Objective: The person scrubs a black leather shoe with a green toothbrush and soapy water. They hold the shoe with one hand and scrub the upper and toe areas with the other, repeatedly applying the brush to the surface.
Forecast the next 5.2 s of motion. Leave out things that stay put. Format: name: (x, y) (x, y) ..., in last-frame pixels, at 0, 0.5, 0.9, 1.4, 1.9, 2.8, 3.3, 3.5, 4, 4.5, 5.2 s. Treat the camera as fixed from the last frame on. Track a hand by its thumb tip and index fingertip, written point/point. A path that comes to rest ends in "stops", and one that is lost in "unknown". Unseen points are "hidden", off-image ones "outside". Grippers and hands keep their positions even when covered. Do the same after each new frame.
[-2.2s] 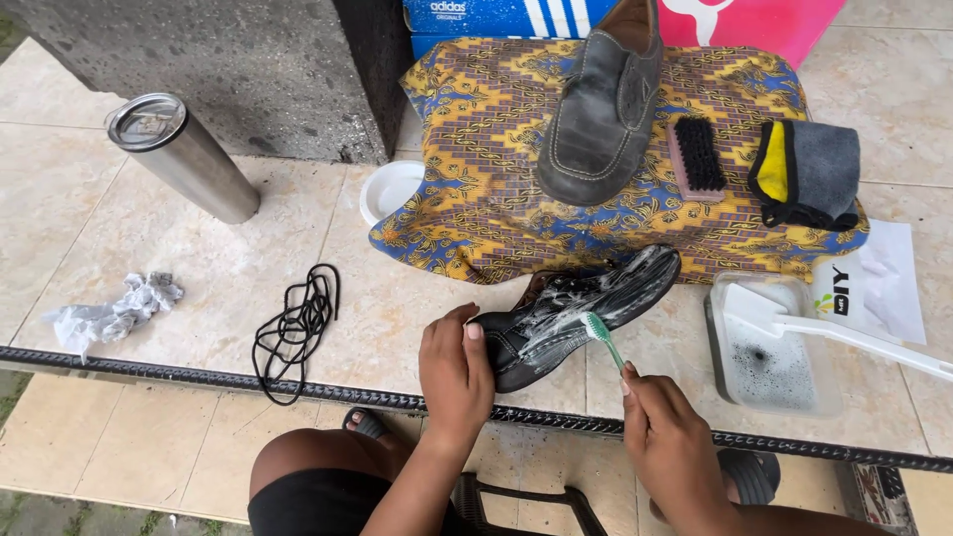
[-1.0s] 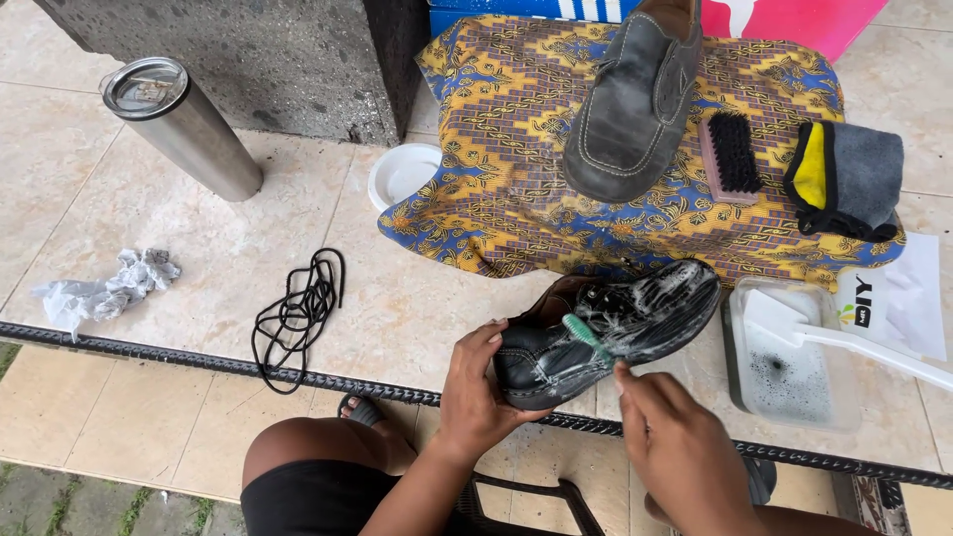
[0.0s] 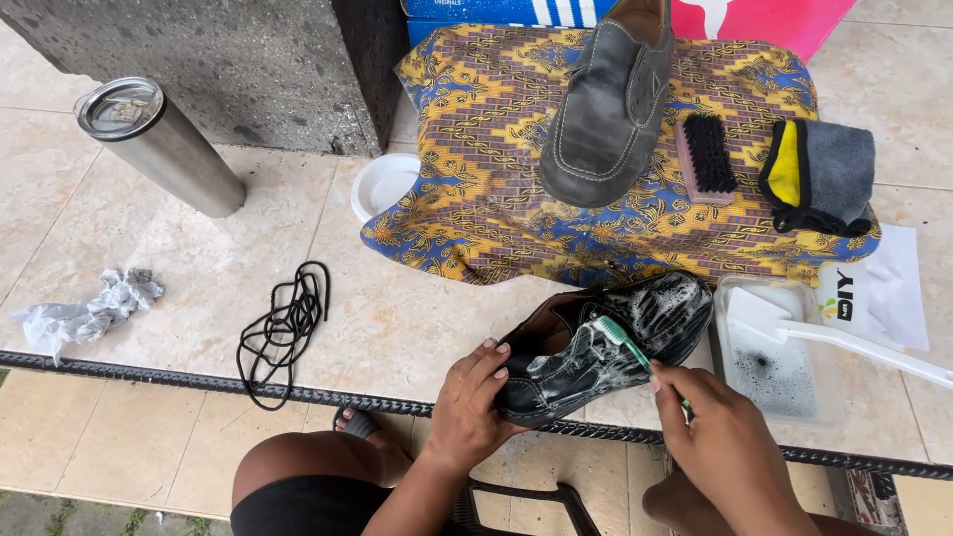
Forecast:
black leather lace-up shoe: (599, 345) (595, 337) (580, 320) (573, 317) (569, 316) (567, 313) (600, 303) (609, 309) (600, 307) (568, 310) (575, 318)
green toothbrush: (637, 354) (625, 365) (579, 382) (561, 382) (659, 327) (728, 314) (786, 392) (808, 384) (705, 315) (654, 329) (550, 377)
left hand: (541, 421)/(506, 371) (546, 410)/(490, 358) (537, 391)/(465, 329) (535, 384)/(467, 310) (534, 380)/(464, 309) (530, 379)/(474, 322) (592, 389)/(565, 354) (645, 398)/(627, 358) (591, 358)/(532, 310) (542, 370)/(465, 296) (537, 381)/(462, 313)
right hand: (662, 391)/(655, 371) (651, 413)/(642, 397) (602, 427)/(595, 404) (595, 424)/(574, 395) (672, 370)/(670, 360) (741, 360)/(736, 345) (820, 413)/(796, 405) (849, 414)/(822, 402) (728, 349)/(717, 324) (676, 360)/(664, 336) (577, 416)/(564, 386)

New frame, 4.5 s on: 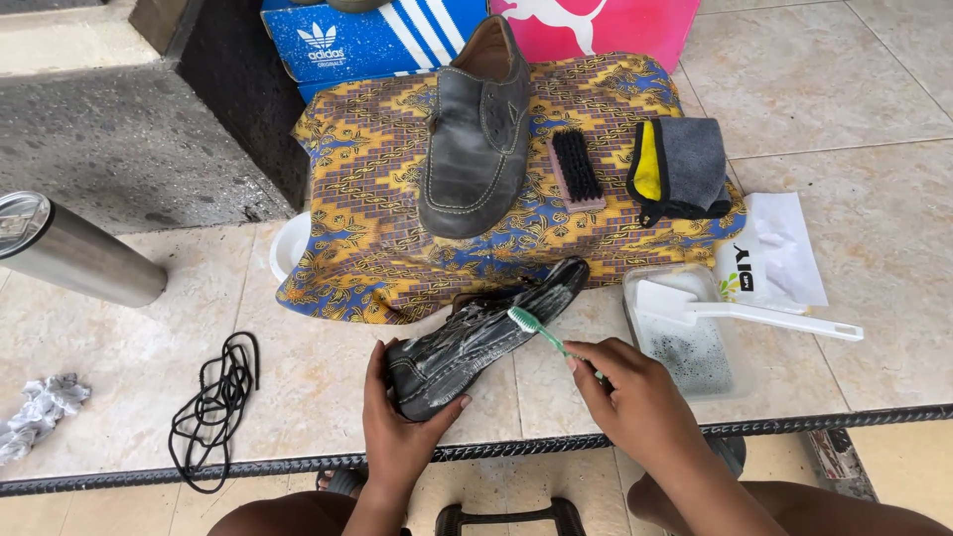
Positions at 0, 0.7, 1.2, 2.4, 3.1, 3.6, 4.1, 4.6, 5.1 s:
black leather lace-up shoe: (479, 337) (482, 344) (474, 344) (484, 351) (497, 357) (503, 353) (500, 353) (489, 356) (483, 354)
green toothbrush: (552, 341) (463, 408) (458, 397) (447, 396) (481, 377) (447, 398) (464, 385) (445, 399) (462, 414)
left hand: (462, 400)/(378, 342) (457, 413)/(374, 360) (455, 410)/(372, 361) (454, 415)/(377, 367) (451, 413)/(385, 374) (446, 410)/(395, 372) (448, 411)/(393, 372) (447, 420)/(388, 379) (437, 423)/(380, 376)
right hand: (576, 368)/(563, 346) (492, 441)/(477, 414) (491, 428)/(476, 402) (472, 432)/(461, 403) (506, 414)/(498, 385) (480, 433)/(464, 404) (493, 426)/(480, 396) (479, 436)/(462, 406) (503, 440)/(482, 418)

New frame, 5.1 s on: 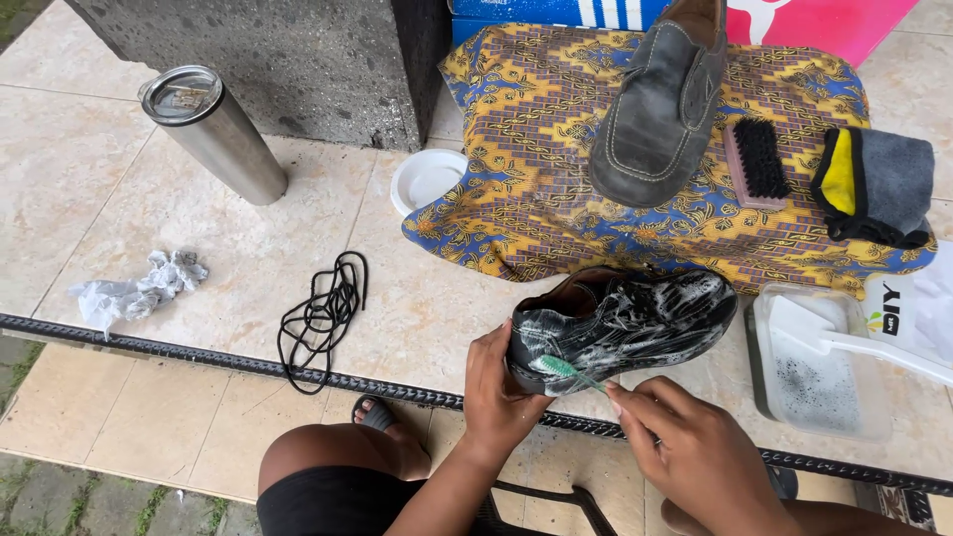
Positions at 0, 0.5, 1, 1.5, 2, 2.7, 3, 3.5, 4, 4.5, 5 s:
black leather lace-up shoe: (621, 326) (620, 326) (618, 323) (619, 322) (606, 315) (605, 314) (604, 314) (609, 316) stops
green toothbrush: (587, 380) (571, 376) (619, 346) (620, 346) (590, 382) (577, 375) (632, 344) (644, 345) (675, 364) (699, 383) (679, 398)
left hand: (555, 383)/(508, 323) (559, 380)/(507, 324) (558, 376)/(508, 322) (558, 372)/(509, 322) (568, 374)/(493, 317) (570, 380)/(495, 326) (570, 375)/(494, 322) (565, 375)/(493, 318) (527, 350)/(493, 296) (503, 359)/(488, 290) (508, 356)/(493, 300)
right hand: (626, 415)/(610, 388) (608, 413)/(589, 383) (649, 383)/(639, 356) (642, 386)/(636, 355) (616, 419)/(607, 391) (603, 420)/(588, 384) (654, 399)/(646, 357) (664, 391)/(658, 357) (691, 409)/(687, 377) (702, 426)/(712, 400) (696, 440)/(694, 414)

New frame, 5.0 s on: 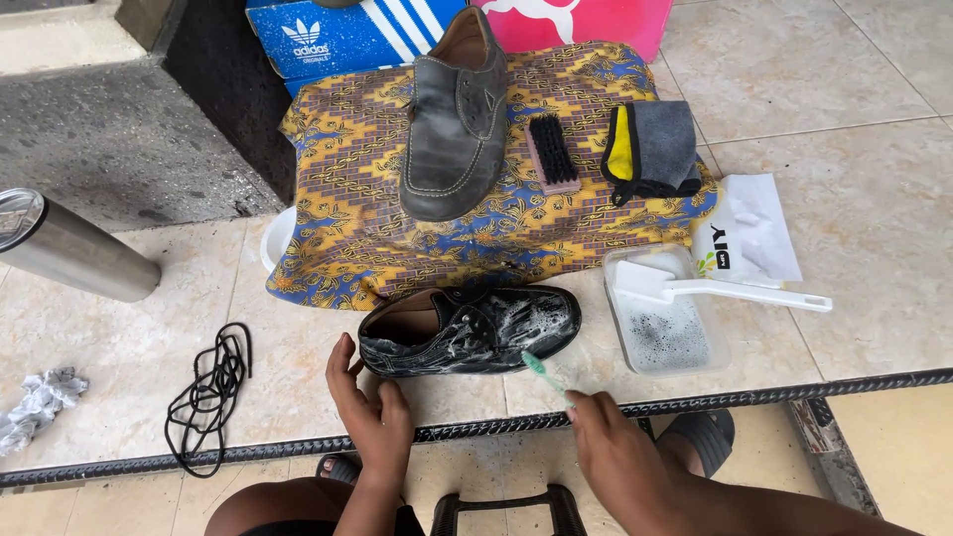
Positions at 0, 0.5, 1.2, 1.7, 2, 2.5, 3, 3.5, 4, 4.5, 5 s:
black leather lace-up shoe: (471, 331) (473, 331) (476, 334) (458, 367) (448, 368) (453, 369) stops
green toothbrush: (554, 383) (674, 338) (685, 334) (526, 373) (534, 380) (507, 379) (492, 357) (509, 360) (497, 340) (477, 352) (475, 332)
left hand: (379, 389)/(347, 341) (402, 375)/(388, 344) (390, 331)/(376, 303) (374, 315)/(385, 280) (395, 339)/(411, 312) (432, 332)/(439, 335) (428, 334)/(439, 333) (418, 348)/(430, 328) (435, 334)/(424, 359) (428, 336)/(424, 360) (427, 338)/(422, 360)
right hand: (574, 418)/(571, 394) (697, 376)/(693, 346) (706, 362)/(700, 347) (547, 384)/(534, 372) (558, 390)/(545, 383) (532, 389)/(516, 381) (520, 363)/(502, 355) (535, 369)/(519, 363) (514, 360)/(506, 356) (495, 378)/(491, 382) (491, 356)/(488, 362)

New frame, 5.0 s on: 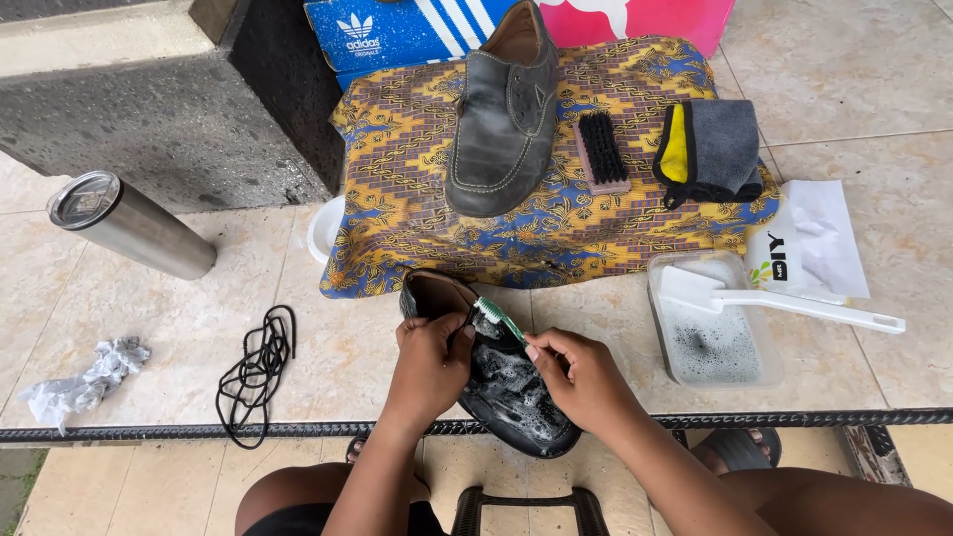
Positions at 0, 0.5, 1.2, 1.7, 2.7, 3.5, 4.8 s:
black leather lace-up shoe: (493, 366) (492, 368) (494, 367) (494, 368) (536, 365) (569, 364) (544, 330)
green toothbrush: (514, 329) (534, 351) (556, 357) (554, 377) (626, 380) (736, 354) (551, 385)
left hand: (465, 332)/(460, 353) (464, 332)/(459, 354) (486, 323)/(456, 358) (482, 326)/(457, 355) (500, 333)/(499, 353) (575, 316)/(569, 326) (495, 416)/(463, 377)
right hand: (529, 354)/(525, 360) (557, 375)/(552, 376) (584, 385)/(568, 371) (586, 398)/(572, 390) (660, 409)/(639, 398) (766, 371)/(758, 366) (584, 418)/(573, 408)

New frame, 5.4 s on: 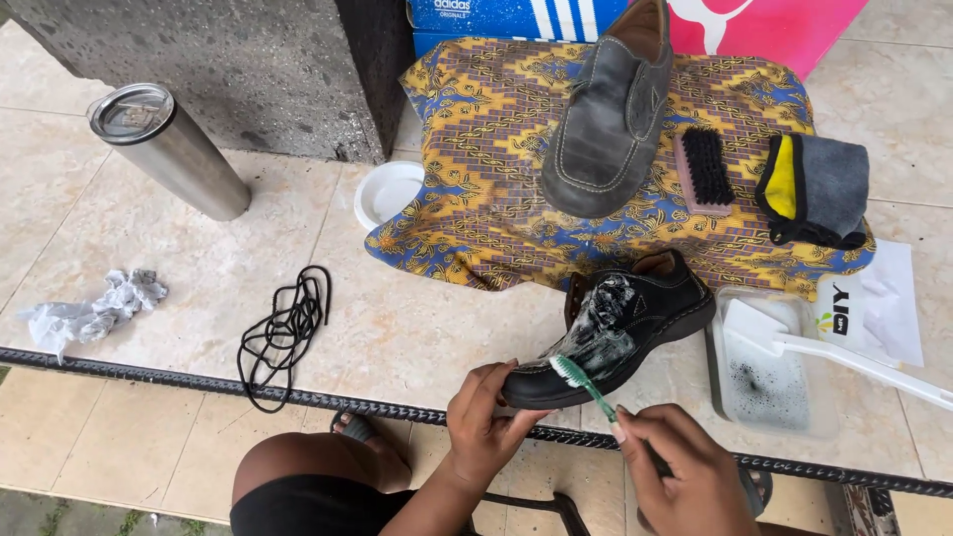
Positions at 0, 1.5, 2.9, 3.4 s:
green toothbrush: (594, 393) (622, 371) (604, 358) (669, 317)
left hand: (552, 404)/(513, 365) (536, 401)/(511, 367) (528, 398)/(502, 362) (528, 397)/(503, 359)
right hand: (627, 440)/(615, 427) (659, 401)/(650, 381) (627, 396)/(620, 389) (688, 350)/(685, 335)

